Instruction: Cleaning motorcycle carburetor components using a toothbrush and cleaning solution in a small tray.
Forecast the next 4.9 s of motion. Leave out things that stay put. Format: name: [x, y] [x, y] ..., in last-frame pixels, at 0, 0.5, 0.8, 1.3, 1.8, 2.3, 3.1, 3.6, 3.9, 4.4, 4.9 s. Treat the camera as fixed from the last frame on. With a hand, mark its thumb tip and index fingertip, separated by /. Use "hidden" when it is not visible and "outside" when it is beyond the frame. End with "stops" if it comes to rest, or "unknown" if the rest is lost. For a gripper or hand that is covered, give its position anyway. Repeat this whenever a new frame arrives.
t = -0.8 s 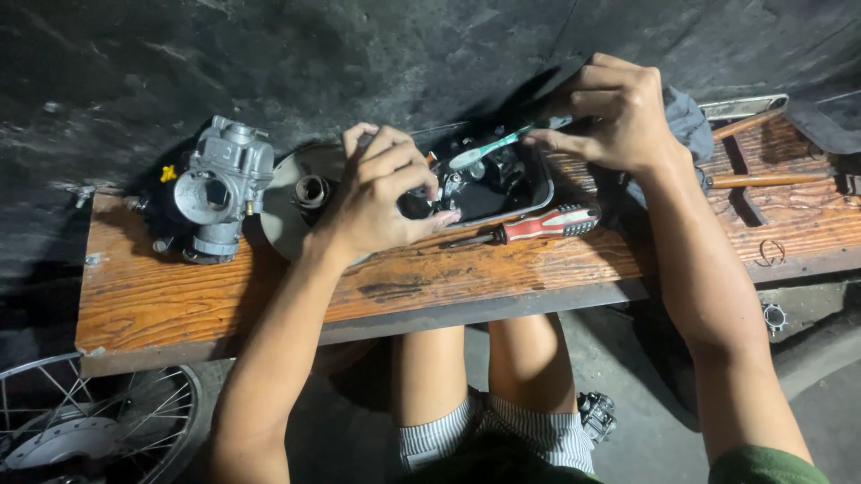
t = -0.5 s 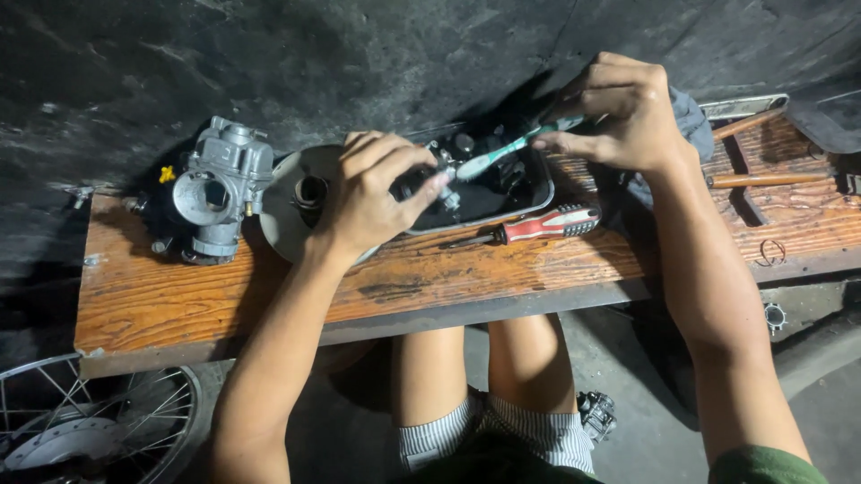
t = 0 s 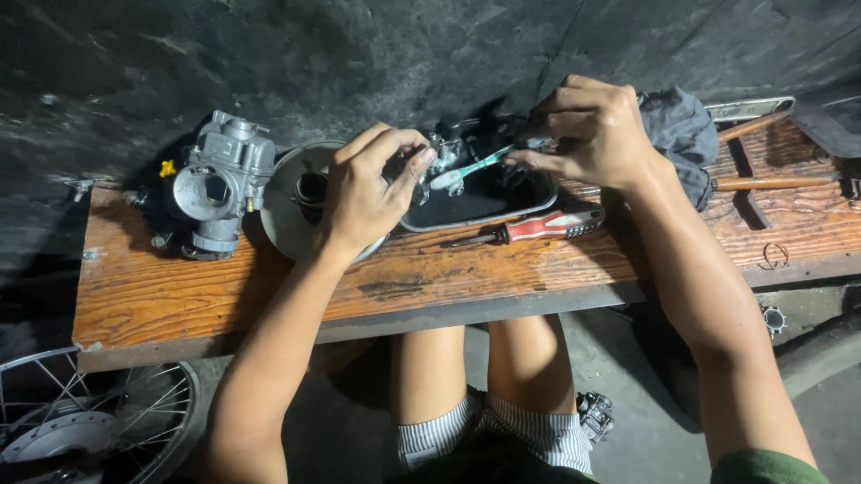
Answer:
green and white toothbrush: [490, 160] [501, 156] [519, 155] [516, 159] [515, 154] [498, 151] [508, 159] [508, 143] [513, 145] [512, 151] [511, 157]
small metal carburetor body: [441, 164] [446, 179] [446, 177] [439, 169] [433, 165] [430, 165] [432, 164] [433, 164] [431, 166] [429, 162] [434, 185]
left hand: [431, 151]/[425, 149] [427, 153]/[429, 151] [428, 147]/[427, 148] [413, 138]/[416, 135] [452, 201]/[447, 174] [446, 200]/[429, 175] [446, 197]/[427, 179] [448, 197]/[427, 178] [444, 195]/[425, 176] [447, 185]/[424, 169] [446, 167]/[427, 151]
right hand: [507, 157]/[535, 141] [522, 158]/[554, 142] [534, 154]/[561, 134] [531, 159]/[561, 134] [532, 151]/[549, 129] [513, 146]/[554, 138] [521, 157]/[564, 141] [523, 142]/[543, 121] [531, 145]/[551, 122] [527, 152]/[537, 123] [529, 159]/[542, 131]

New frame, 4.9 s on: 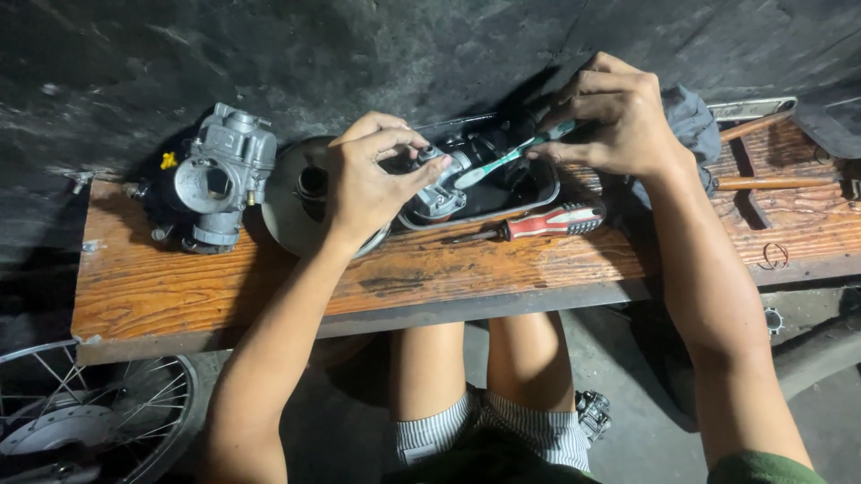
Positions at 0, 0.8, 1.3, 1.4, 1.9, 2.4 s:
green and white toothbrush: [514, 153] [509, 162] [498, 159] [487, 162] [498, 169] [515, 176]
left hand: [448, 162]/[429, 146] [426, 139]/[437, 151] [424, 140]/[437, 151] [424, 139]/[437, 151] [425, 136]/[435, 154] [439, 152]/[435, 155]
right hand: [531, 156]/[545, 128] [526, 168]/[537, 141] [518, 163]/[522, 135] [507, 163]/[537, 149] [516, 172]/[552, 158] [545, 195]/[552, 166]

